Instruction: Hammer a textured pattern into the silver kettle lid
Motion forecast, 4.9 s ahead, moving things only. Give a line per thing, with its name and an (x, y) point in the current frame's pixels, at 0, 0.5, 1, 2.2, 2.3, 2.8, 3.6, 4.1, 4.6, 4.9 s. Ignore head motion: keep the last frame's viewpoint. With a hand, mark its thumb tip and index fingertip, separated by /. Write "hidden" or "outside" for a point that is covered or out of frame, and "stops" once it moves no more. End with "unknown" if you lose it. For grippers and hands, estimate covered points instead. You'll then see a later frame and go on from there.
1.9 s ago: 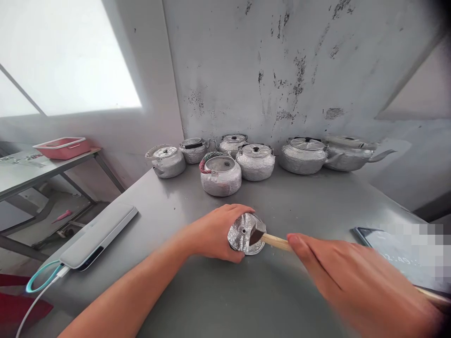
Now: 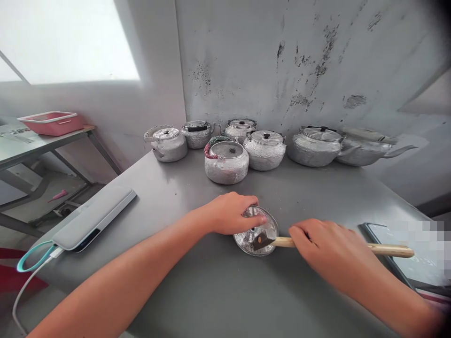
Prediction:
wooden-handled hammer: (324, 246) (324, 247) (327, 245) (331, 243) (332, 243) (334, 243) (333, 239) (334, 247) (335, 245) (330, 244)
left hand: (264, 218)/(253, 218) (262, 227)/(253, 216) (262, 228)/(252, 218) (261, 227)/(252, 218) (262, 227)/(251, 217) (263, 228)/(249, 219) (264, 226)/(251, 219) (262, 216)/(243, 220) stops
right hand: (306, 236)/(307, 253) (306, 235)/(313, 253) (304, 236)/(311, 256) (300, 233)/(305, 253) (299, 233)/(307, 254) (299, 232)/(311, 253) (306, 228)/(319, 247) (298, 230)/(306, 251) (304, 233)/(305, 251) (306, 235)/(305, 252)

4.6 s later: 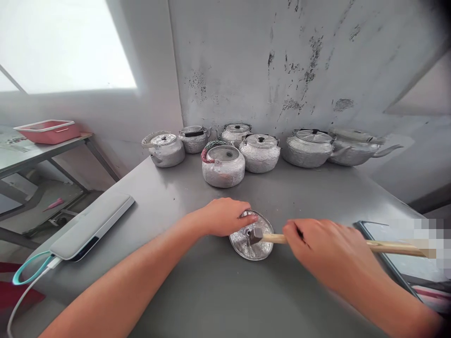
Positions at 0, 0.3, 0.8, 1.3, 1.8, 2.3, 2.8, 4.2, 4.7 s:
wooden-handled hammer: (330, 244) (326, 243) (320, 245) (324, 246) (349, 235) (327, 249) (329, 249) (331, 248) (330, 244)
right hand: (301, 233)/(302, 250) (302, 235)/(302, 252) (305, 239)/(301, 253) (299, 239)/(301, 257) (295, 211)/(320, 249) (297, 237)/(305, 260) (301, 240)/(307, 262) (300, 236)/(308, 259) (297, 229)/(305, 253)

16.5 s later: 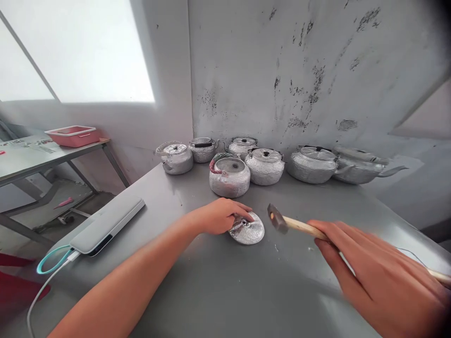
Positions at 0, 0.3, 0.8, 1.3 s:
wooden-handled hammer: (345, 242) (354, 238) (313, 224) (318, 232)
left hand: (232, 218)/(257, 223) (231, 228)/(250, 220) (241, 241)/(244, 225) (247, 250)/(251, 219)
right hand: (317, 252)/(308, 239) (321, 239)/(314, 247) (284, 221)/(295, 226) (281, 237)/(293, 242)

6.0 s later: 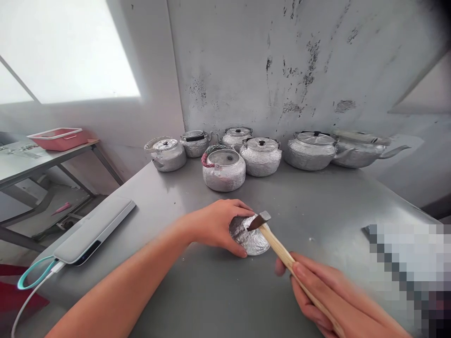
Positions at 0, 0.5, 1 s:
left hand: (247, 258)/(260, 224) (248, 258)/(261, 224) (251, 258)/(262, 209)

